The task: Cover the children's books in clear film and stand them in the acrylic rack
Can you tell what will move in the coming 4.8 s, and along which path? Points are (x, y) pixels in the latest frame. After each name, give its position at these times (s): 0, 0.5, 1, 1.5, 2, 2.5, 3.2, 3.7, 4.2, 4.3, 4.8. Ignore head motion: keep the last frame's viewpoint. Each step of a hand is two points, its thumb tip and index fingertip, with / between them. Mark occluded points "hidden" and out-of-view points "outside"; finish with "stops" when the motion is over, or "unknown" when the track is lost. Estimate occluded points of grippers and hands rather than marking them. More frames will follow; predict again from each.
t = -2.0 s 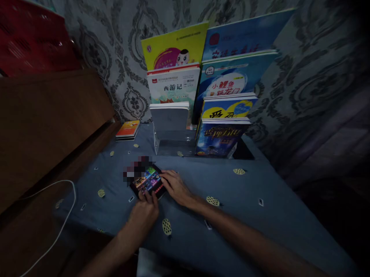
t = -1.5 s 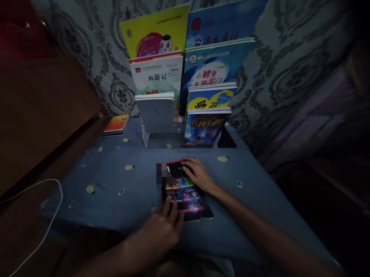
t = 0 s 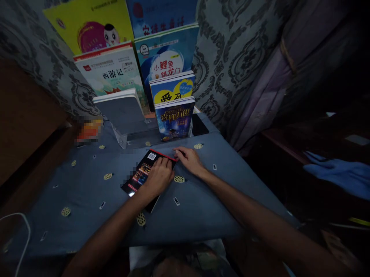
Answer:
red and black folk culture book: (149, 178) (151, 179) (150, 178) (149, 181) (152, 172) stops
left hand: (172, 170)/(171, 165) (171, 168)/(171, 167) (173, 168)/(171, 166) (143, 214)/(154, 185) (165, 194)/(164, 178) (169, 191)/(167, 183) (166, 187)/(168, 182) (168, 191)/(168, 183) (148, 184)/(151, 175) (144, 184)/(147, 174) (145, 193)/(148, 182)
right hand: (176, 151)/(171, 150) (178, 147)/(173, 147) (173, 154)/(172, 161) (173, 154)/(167, 154) (168, 158)/(161, 156) (166, 164)/(161, 165) (165, 174)/(161, 177) (163, 177)/(160, 178) stops

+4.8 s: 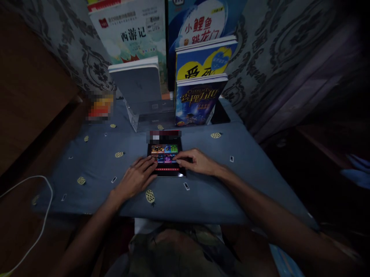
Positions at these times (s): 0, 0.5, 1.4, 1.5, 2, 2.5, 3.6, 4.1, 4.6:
left hand: (156, 175)/(160, 165) (151, 145)/(149, 139) (156, 144)/(153, 138) (157, 142)/(157, 135) (175, 139)/(183, 133) (175, 142)/(185, 137) (153, 140)/(160, 135) stops
right hand: (175, 162)/(172, 162) (175, 164)/(169, 164) (180, 150)/(177, 143) (180, 150)/(176, 144) (181, 149)/(177, 144) (186, 144)/(180, 139) (182, 147)/(178, 143) (154, 159)/(148, 155) (159, 186)/(148, 176)

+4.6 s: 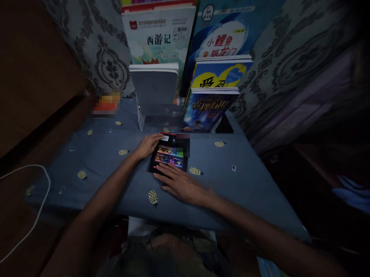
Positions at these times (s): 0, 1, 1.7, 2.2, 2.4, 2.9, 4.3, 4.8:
red and black folk culture book: (170, 156) (170, 154) (176, 145) (175, 157) stops
left hand: (158, 141)/(165, 138) (162, 140)/(159, 134) (168, 137)/(164, 129) (166, 164)/(167, 159) (159, 164)/(170, 160) (161, 147)/(166, 143) (193, 195)/(207, 187) (165, 151)/(170, 143)
right hand: (162, 187)/(152, 176) (180, 173)/(174, 161) (185, 161)/(186, 160) (192, 147)/(184, 147) (192, 151)/(183, 150) (168, 152)/(160, 145) (187, 143)/(181, 137) (184, 147)/(179, 140)

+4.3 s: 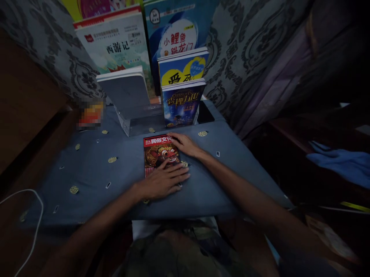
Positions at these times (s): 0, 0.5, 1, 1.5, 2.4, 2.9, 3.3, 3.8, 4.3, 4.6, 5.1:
red and black folk culture book: (163, 158) (163, 158) (163, 157) (160, 157) (158, 154) (152, 152) (151, 141) (154, 142) (154, 139) (154, 139) (150, 135)
left hand: (182, 188)/(193, 178) (152, 151)/(156, 143) (148, 149)/(153, 141) (146, 149)/(149, 141) (142, 142)/(142, 136) (135, 137)/(138, 133) (126, 126)/(138, 124) (140, 134)/(145, 131) (143, 138)/(145, 128) (140, 145)/(146, 135) (137, 143)/(142, 133)
right hand: (171, 139)/(165, 135) (170, 144)/(164, 138) (153, 179)/(146, 168) (165, 167)/(164, 153) (168, 150)/(169, 139) (162, 142)/(160, 131) (164, 132)/(163, 118) (168, 137)/(167, 124) (169, 133)/(165, 134) (168, 131)/(166, 134) (163, 128)/(161, 131)

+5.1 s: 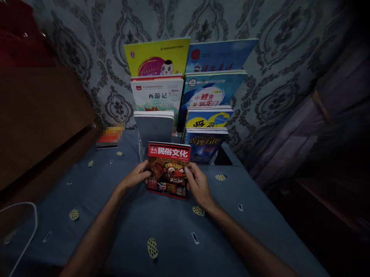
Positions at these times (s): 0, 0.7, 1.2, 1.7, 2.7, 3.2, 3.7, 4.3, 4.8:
red and black folk culture book: (168, 170) (158, 141) (156, 123) (159, 124) (156, 128) (156, 129) (156, 129) (157, 130) (154, 132)
left hand: (152, 175)/(159, 165) (143, 145)/(147, 135) (142, 127)/(143, 123) (142, 128)/(143, 126) (145, 131)/(141, 126) (142, 131)/(142, 130) (141, 132)/(142, 131) (142, 133)/(142, 130) (121, 140)/(114, 137)
right hand: (184, 168)/(181, 168) (175, 144)/(171, 142) (176, 125)/(170, 122) (172, 127)/(170, 122) (170, 133)/(167, 133) (171, 134)/(168, 132) (171, 135)/(168, 132) (170, 137)/(168, 130) (164, 178)/(161, 165)

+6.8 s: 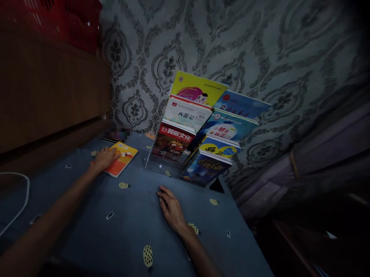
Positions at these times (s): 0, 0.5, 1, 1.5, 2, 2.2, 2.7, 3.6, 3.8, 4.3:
orange and yellow book: (117, 158) (127, 185) (148, 206) (181, 217) (178, 214) (178, 214) (177, 213) (178, 212) (177, 213) (170, 208)
left hand: (119, 154)/(115, 151) (126, 179)/(120, 172) (139, 206)/(134, 193) (170, 211)/(165, 199) (168, 190)/(168, 184) (167, 190)/(168, 184) (168, 191)/(169, 184) (167, 191)/(169, 184) (167, 190)/(169, 183) (186, 206)/(180, 196)
right hand: (161, 199)/(155, 193) (162, 199)/(157, 192) (164, 212)/(158, 202) (193, 220)/(185, 212) (173, 200)/(166, 187) (170, 197)/(163, 184) (180, 198)/(178, 187) (186, 196)/(181, 188) (190, 193)/(184, 187) (199, 194)/(191, 192)

